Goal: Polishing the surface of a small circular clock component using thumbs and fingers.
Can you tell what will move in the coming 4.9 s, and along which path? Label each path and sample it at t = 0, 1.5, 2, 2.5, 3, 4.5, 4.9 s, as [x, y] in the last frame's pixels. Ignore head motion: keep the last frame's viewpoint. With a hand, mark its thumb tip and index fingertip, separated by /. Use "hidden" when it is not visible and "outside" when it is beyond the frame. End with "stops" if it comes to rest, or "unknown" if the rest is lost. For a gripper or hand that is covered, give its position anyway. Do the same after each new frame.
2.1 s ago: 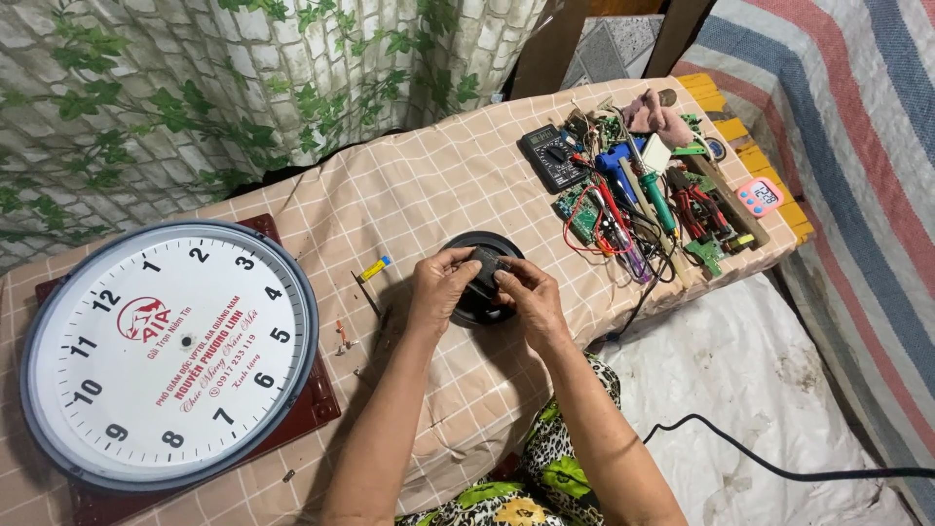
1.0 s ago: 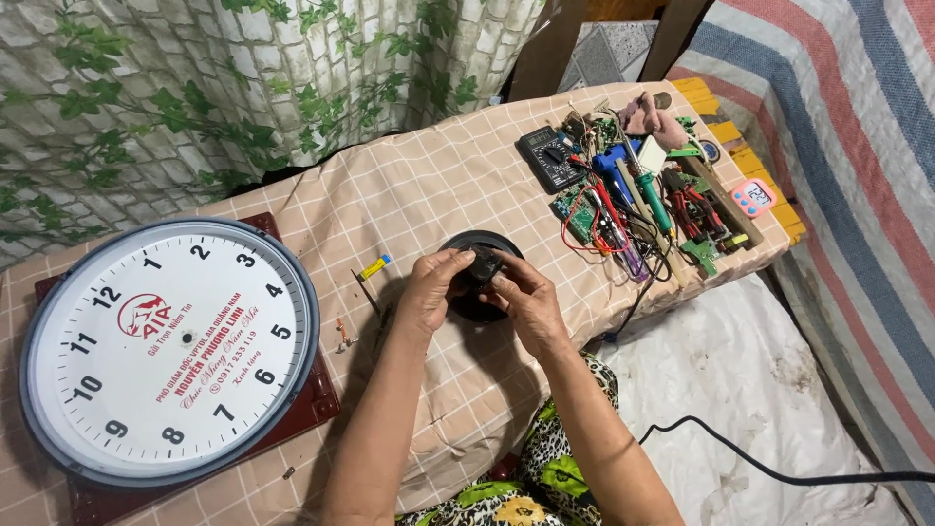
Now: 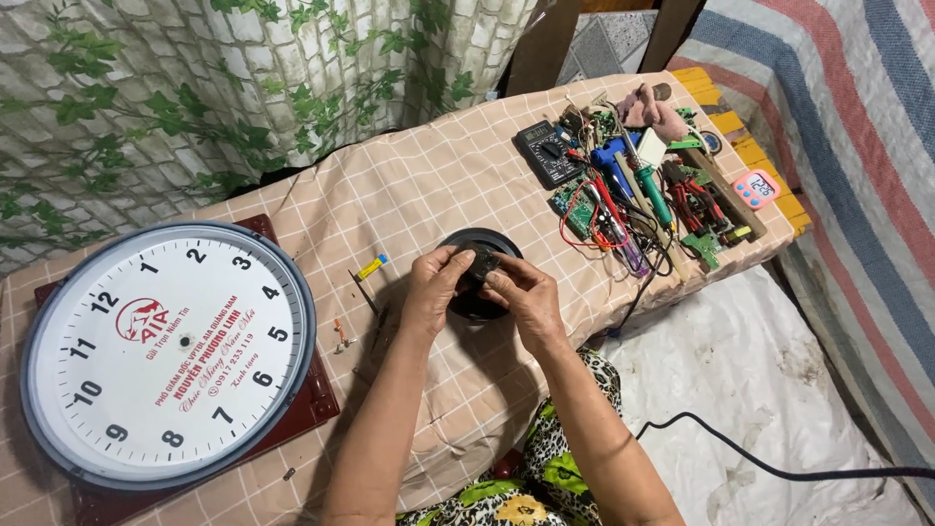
small black square clock movement: [478, 266] [478, 262] [479, 274] [487, 269] [492, 273] [510, 281] [511, 279]
left hand: [477, 253]/[477, 254] [473, 250]/[475, 241] [476, 257]/[479, 248] [485, 259]/[483, 241] [488, 259]/[488, 237] [512, 298]/[506, 255] [519, 307]/[512, 243]
right hand: [486, 272]/[494, 252] [488, 278]/[499, 246] [489, 292]/[492, 261] [487, 288]/[500, 255] [506, 279]/[506, 260] [527, 290]/[520, 266] [529, 291]/[524, 264]

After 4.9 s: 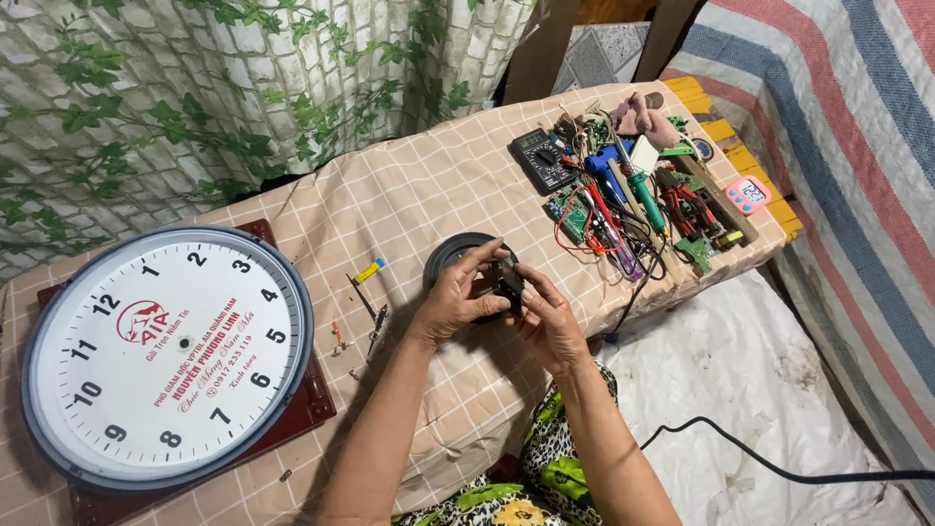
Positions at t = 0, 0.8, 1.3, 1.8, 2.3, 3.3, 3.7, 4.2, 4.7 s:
left hand: [513, 308]/[506, 245] [509, 278]/[509, 257] [512, 279]/[512, 262] [501, 271]/[497, 247] [508, 289]/[498, 237] [497, 284]/[491, 244] [497, 282]/[491, 245] [501, 280]/[500, 254] [502, 293]/[510, 266]
right hand: [523, 293]/[518, 267] [525, 275]/[522, 251] [525, 275]/[519, 264] [512, 266]/[509, 248] [524, 269]/[518, 259] [516, 282]/[508, 265] [515, 285]/[508, 266] [520, 297]/[516, 267] [512, 314]/[511, 270]

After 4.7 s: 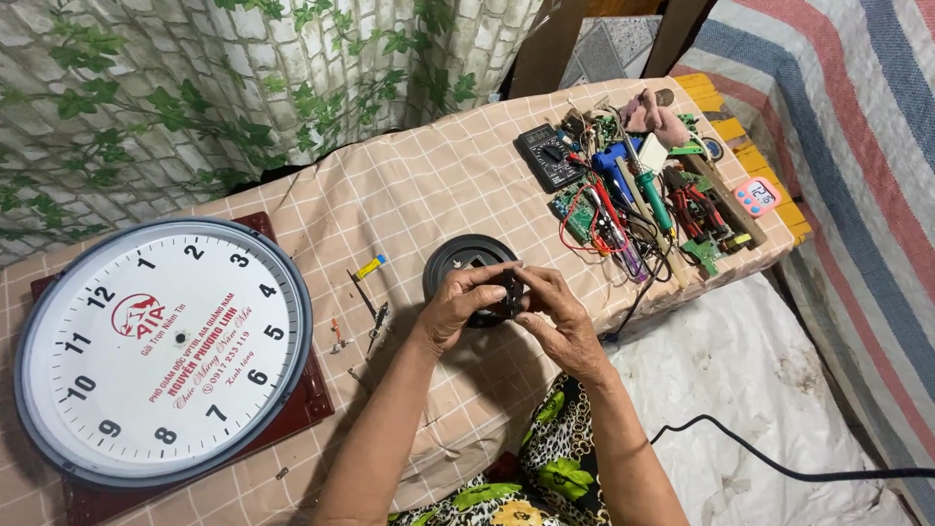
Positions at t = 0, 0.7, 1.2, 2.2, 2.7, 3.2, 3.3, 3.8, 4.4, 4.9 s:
left hand: [506, 293]/[515, 266] [506, 299]/[517, 271] [509, 292]/[507, 266] [519, 284]/[522, 266] [518, 283]/[523, 266] [515, 287]/[521, 269] [515, 289]/[521, 271] [491, 262]/[509, 258] [512, 282]/[499, 237] [507, 282]/[503, 262]
right hand: [516, 316]/[516, 270] [514, 317]/[514, 279] [523, 306]/[525, 274] [531, 285]/[529, 266] [528, 285]/[526, 264] [526, 287]/[525, 266] [527, 287]/[525, 268] [522, 293]/[520, 278] [509, 292]/[529, 258] [509, 299]/[520, 274]

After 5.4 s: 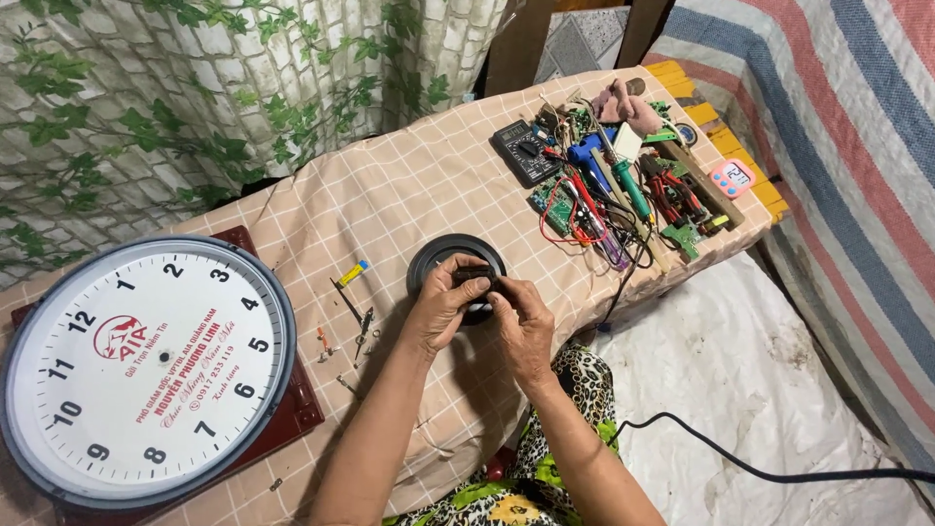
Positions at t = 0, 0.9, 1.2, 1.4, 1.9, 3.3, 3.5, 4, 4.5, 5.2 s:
small black square clock movement: [476, 279] [478, 284] [482, 284] [483, 279] [484, 288] [502, 282] [505, 284] [502, 279] [510, 281] [510, 282]
left hand: [490, 279]/[485, 264] [493, 286]/[488, 268] [492, 281]/[487, 249] [494, 289]/[487, 252] [495, 283]/[489, 262] [512, 292]/[506, 272] [514, 292]/[511, 275] [507, 285]/[503, 274] [506, 284]/[503, 273] [511, 295]/[503, 271]
right hand: [493, 293]/[495, 275] [495, 295]/[497, 278] [496, 299]/[498, 276] [498, 298]/[503, 277] [492, 304]/[503, 280] [532, 282]/[524, 261] [531, 281]/[521, 269] [518, 282]/[518, 261] [522, 282]/[521, 265] [525, 288]/[518, 277]

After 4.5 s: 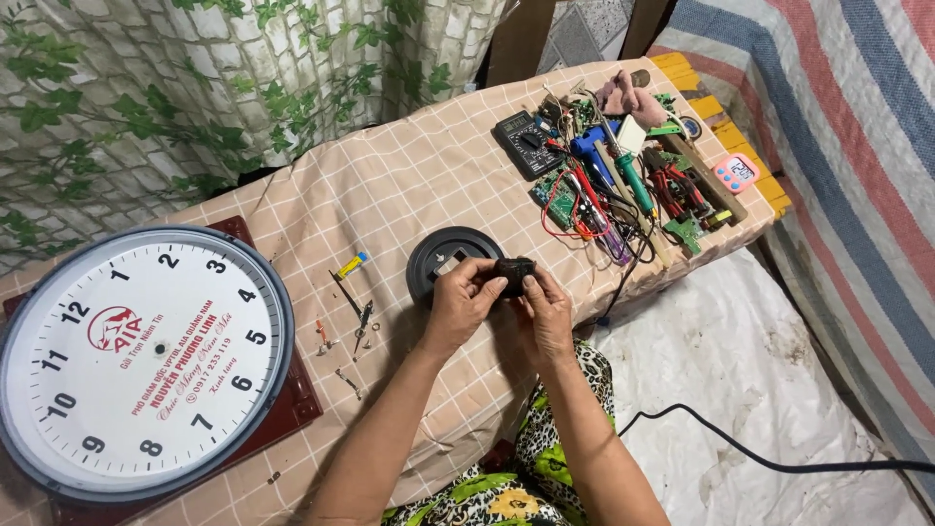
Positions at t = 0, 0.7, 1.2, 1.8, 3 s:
left hand: [508, 278]/[504, 267] [513, 289]/[505, 265] [507, 285]/[500, 265] [494, 279]/[489, 256] [498, 278]/[496, 246]

